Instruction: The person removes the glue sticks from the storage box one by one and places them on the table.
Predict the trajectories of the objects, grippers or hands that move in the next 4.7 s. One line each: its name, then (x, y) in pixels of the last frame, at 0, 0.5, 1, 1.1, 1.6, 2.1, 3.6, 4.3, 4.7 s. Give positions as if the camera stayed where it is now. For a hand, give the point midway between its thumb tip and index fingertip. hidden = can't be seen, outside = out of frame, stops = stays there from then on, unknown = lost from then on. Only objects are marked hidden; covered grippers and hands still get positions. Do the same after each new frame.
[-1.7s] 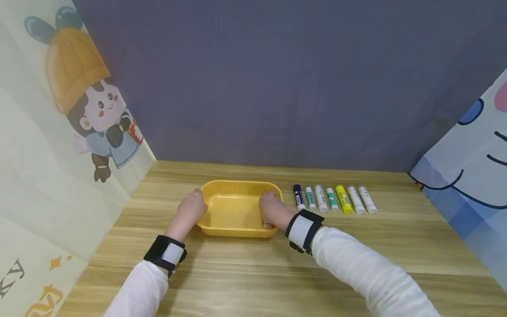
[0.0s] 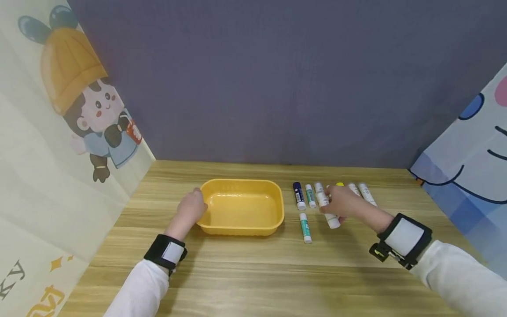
white glue stick: (330, 215) (324, 228) stops
right hand: (326, 203) (324, 224) stops

